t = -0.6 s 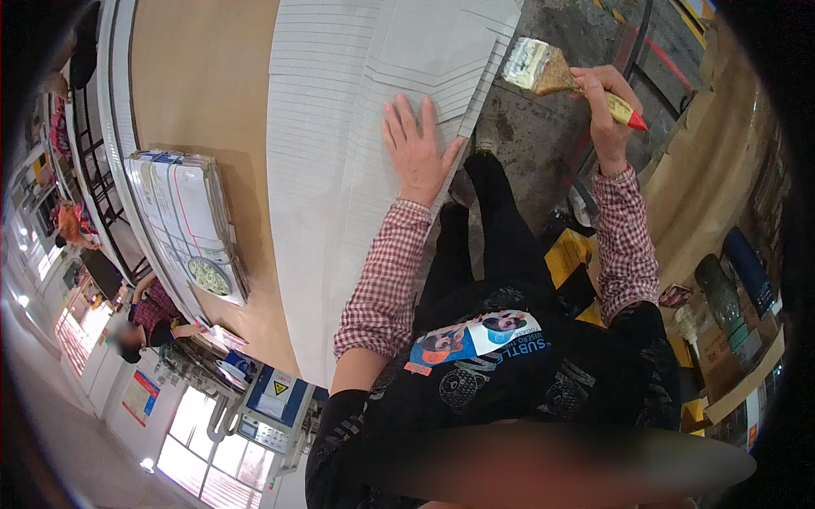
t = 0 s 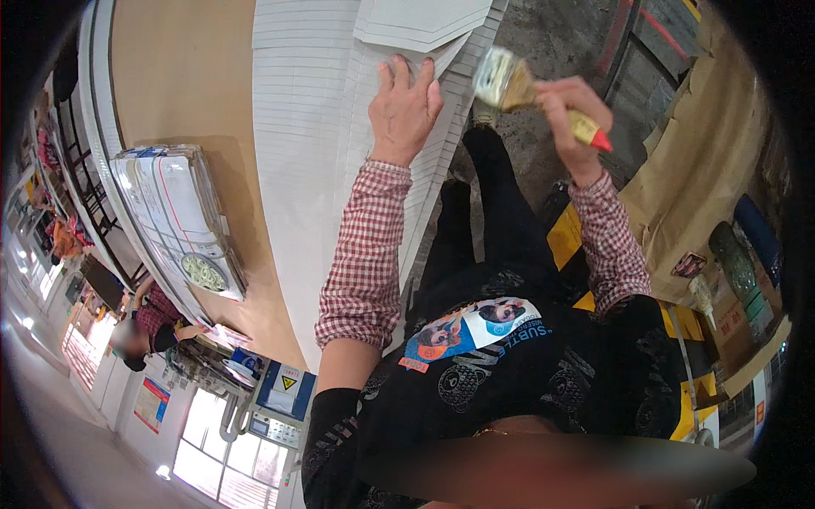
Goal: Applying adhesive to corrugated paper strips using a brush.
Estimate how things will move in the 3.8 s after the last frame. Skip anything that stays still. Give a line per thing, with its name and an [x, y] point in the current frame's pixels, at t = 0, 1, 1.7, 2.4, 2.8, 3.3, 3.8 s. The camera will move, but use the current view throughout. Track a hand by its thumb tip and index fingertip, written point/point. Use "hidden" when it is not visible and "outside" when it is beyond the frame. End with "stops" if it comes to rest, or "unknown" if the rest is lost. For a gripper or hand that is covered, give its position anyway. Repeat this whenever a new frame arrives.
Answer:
glue brush with yellow handle and red tip: [537, 93] [499, 169] [516, 181] [486, 211] [482, 241] [478, 218] [462, 244]
left hand: [433, 82]/[429, 58] [424, 147]/[411, 119] [435, 181]/[393, 152] [408, 176]/[398, 152] [420, 179]/[396, 150] [406, 212]/[395, 189] [410, 209]/[396, 187]
right hand: [548, 96]/[547, 99] [504, 170]/[505, 169] [527, 180]/[524, 182] [494, 214]/[493, 215] [490, 239]/[489, 238] [483, 217]/[482, 216] [468, 239]/[468, 239]

